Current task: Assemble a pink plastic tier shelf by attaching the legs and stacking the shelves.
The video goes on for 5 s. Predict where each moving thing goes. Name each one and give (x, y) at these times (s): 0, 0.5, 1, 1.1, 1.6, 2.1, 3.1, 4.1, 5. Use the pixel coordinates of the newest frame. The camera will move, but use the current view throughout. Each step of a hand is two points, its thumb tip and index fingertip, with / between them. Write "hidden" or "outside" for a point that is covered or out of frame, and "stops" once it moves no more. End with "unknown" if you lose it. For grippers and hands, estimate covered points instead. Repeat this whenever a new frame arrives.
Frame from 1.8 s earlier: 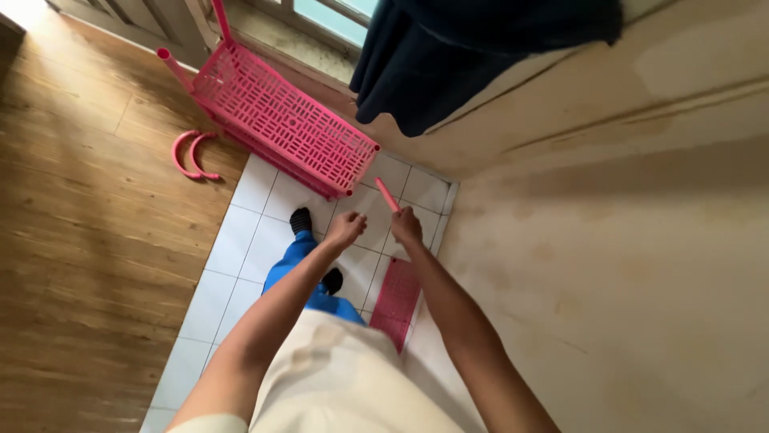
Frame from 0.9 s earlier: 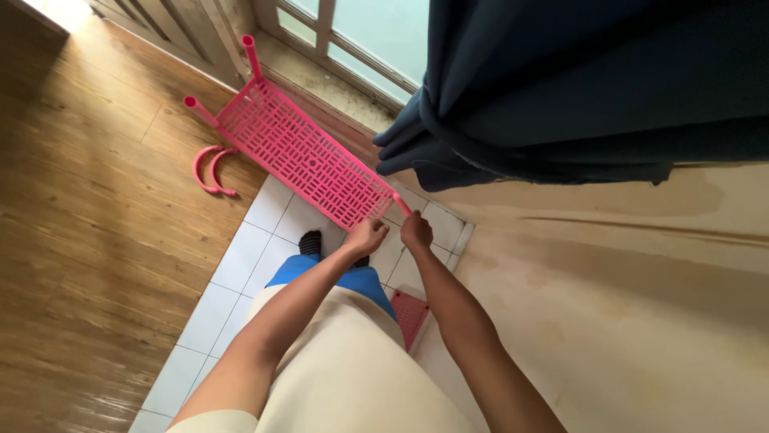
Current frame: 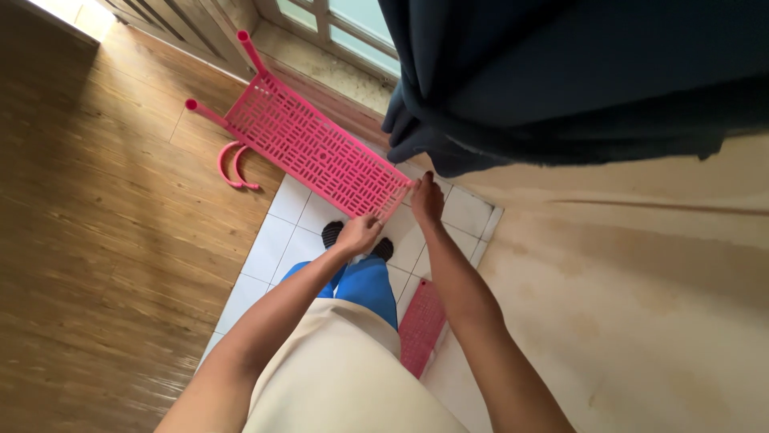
pink plastic leg tube: (368, 419) (368, 419) (368, 419) (368, 419) (368, 419) (368, 419) (361, 419) (377, 290) (376, 257)
left hand: (382, 222)/(378, 225) (392, 246)/(388, 248) (421, 347)/(413, 346) (418, 378)/(411, 375) outside outside (325, 418)/(318, 419) (347, 303)/(350, 307) (329, 286)/(335, 289)
right hand: (416, 179)/(426, 175) (425, 201)/(445, 191) (420, 370)/(416, 368) (414, 398)/(409, 395) outside outside (337, 404)/(333, 409) (368, 310)/(370, 310) (387, 261)/(395, 256)

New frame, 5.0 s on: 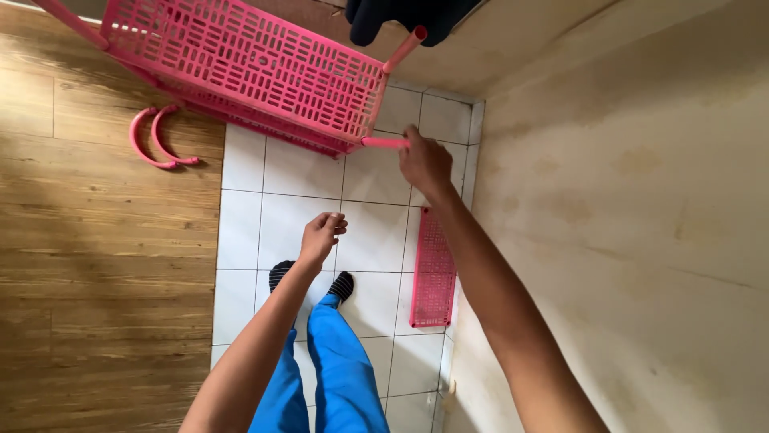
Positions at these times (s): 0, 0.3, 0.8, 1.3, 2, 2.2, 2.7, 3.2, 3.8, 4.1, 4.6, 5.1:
pink plastic leg tube: (387, 142) (369, 136) (369, 136) (380, 126) (380, 126) (380, 126) (380, 126) (380, 126) (380, 126) (380, 126) hidden hidden
pink perforated shelf panel: (434, 269) (434, 269) (434, 269) (434, 269) (434, 269) (434, 269) (434, 269) (459, 263) (457, 172) (448, 170) (379, 181) (313, 103)
left hand: (336, 213)/(344, 217) (330, 203)/(339, 206) (327, 205)/(335, 209) (350, 230)/(356, 234) (452, 284)/(447, 288) (459, 293)/(453, 296) (451, 269)/(446, 271) (463, 221)/(464, 198) (368, 172)/(347, 155) (349, 156)/(329, 139) (270, 196)/(252, 185) (95, 65)/(91, 53)
right hand: (401, 147)/(409, 139) (374, 129)/(384, 122) (373, 134)/(383, 130) (400, 160)/(426, 150) (480, 335)/(475, 337) (477, 342)/(471, 345) (434, 351)/(439, 348) (476, 333)/(489, 351) (556, 268)/(564, 259) (544, 255)/(555, 245) (494, 233)/(497, 223) (441, 187)/(445, 179)

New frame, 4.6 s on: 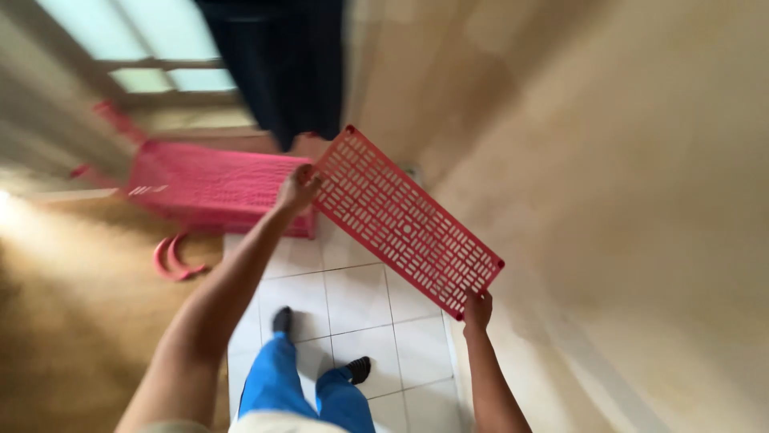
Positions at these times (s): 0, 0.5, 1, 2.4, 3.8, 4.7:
pink perforated shelf panel: (402, 224) (382, 149) (375, 127) (372, 138) (366, 134) (368, 130)
left hand: (329, 178)/(322, 169) (285, 69)/(285, 66) (283, 48)/(283, 49) (285, 52)/(289, 56) (277, 55)/(283, 59) (271, 88)/(277, 91)
right hand: (473, 290)/(480, 288) (442, 223)/(448, 224) (431, 184)/(438, 187) (431, 179)/(444, 185) (440, 187)/(440, 194) (317, 71)/(326, 47)

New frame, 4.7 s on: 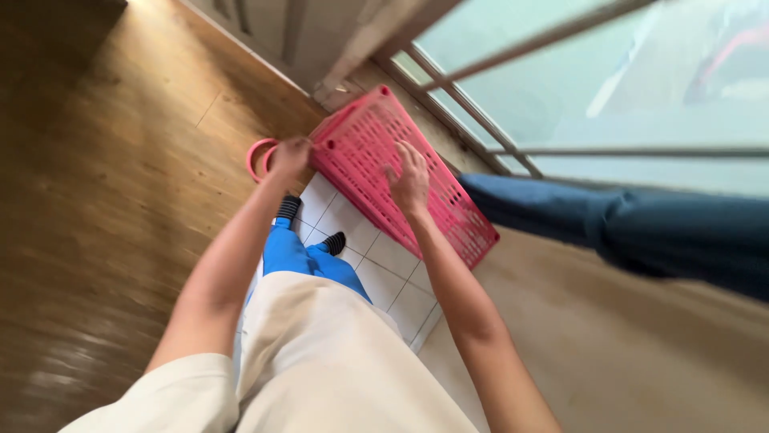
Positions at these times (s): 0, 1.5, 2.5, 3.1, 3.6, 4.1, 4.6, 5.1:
pink perforated shelf panel: (404, 180) (392, 179) (395, 182) (400, 184) (404, 178) (412, 186) (409, 184) (434, 194)
left hand: (309, 142)/(314, 143) (327, 147)/(334, 153) (371, 85)/(368, 91) (369, 85)/(365, 92) (388, 128)/(385, 105) (460, 242)/(474, 230) (474, 213)/(464, 209) (485, 227)/(474, 221)
right hand: (385, 168)/(399, 143) (329, 157)/(314, 129) (380, 86)/(370, 92) (376, 88)/(370, 96) (430, 188)/(450, 172) (443, 257)/(469, 252) (458, 258)/(445, 252) (458, 256)/(441, 256)

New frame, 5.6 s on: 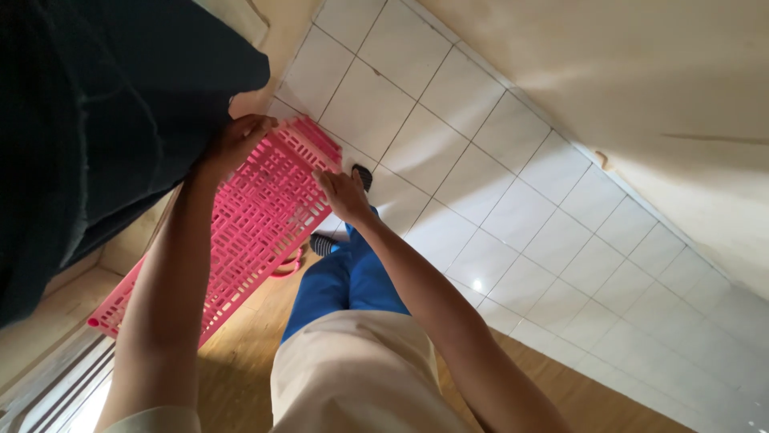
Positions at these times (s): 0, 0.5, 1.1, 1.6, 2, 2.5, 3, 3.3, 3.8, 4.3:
pink perforated shelf panel: (226, 235) (226, 235) (234, 232) (237, 232) (219, 241) (201, 253) (201, 240) (183, 266) stops
left hand: (268, 123)/(276, 125) (272, 125)/(279, 128) (269, 78)/(273, 116) (266, 84)/(272, 115) (264, 102)/(258, 98) (218, 270)/(207, 258) (177, 373)/(170, 367) (198, 393)/(197, 385) (236, 401)/(239, 392) (256, 370)/(262, 363)
right hand: (317, 172)/(325, 191) (317, 171)/(326, 193) (335, 160)/(329, 180) (333, 161)/(328, 187) (324, 160)/(325, 160) (313, 169)/(327, 165) (260, 222)/(264, 190) (237, 272)/(231, 245) (265, 300)/(268, 290) (290, 300)/(297, 297)

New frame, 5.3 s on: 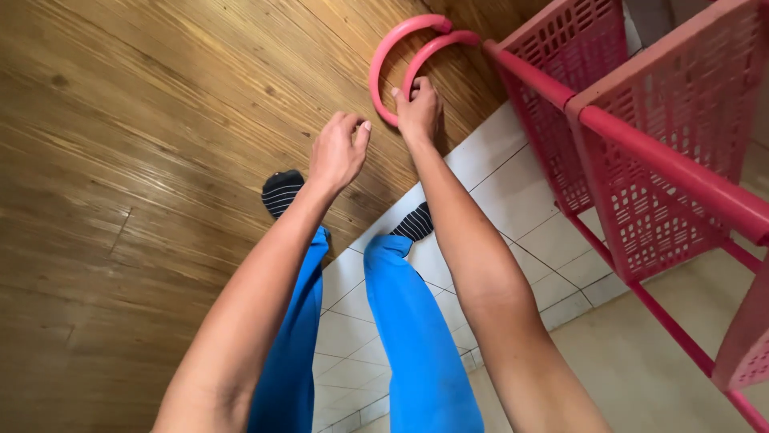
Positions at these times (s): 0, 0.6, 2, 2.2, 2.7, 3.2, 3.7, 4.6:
pink curved handle: (423, 55) (466, 102) outside outside outside outside outside outside
left hand: (367, 125)/(364, 126) (394, 189)/(382, 183) outside outside outside outside outside outside
right hand: (395, 90)/(407, 90) (433, 166)/(444, 159) outside outside outside outside outside outside

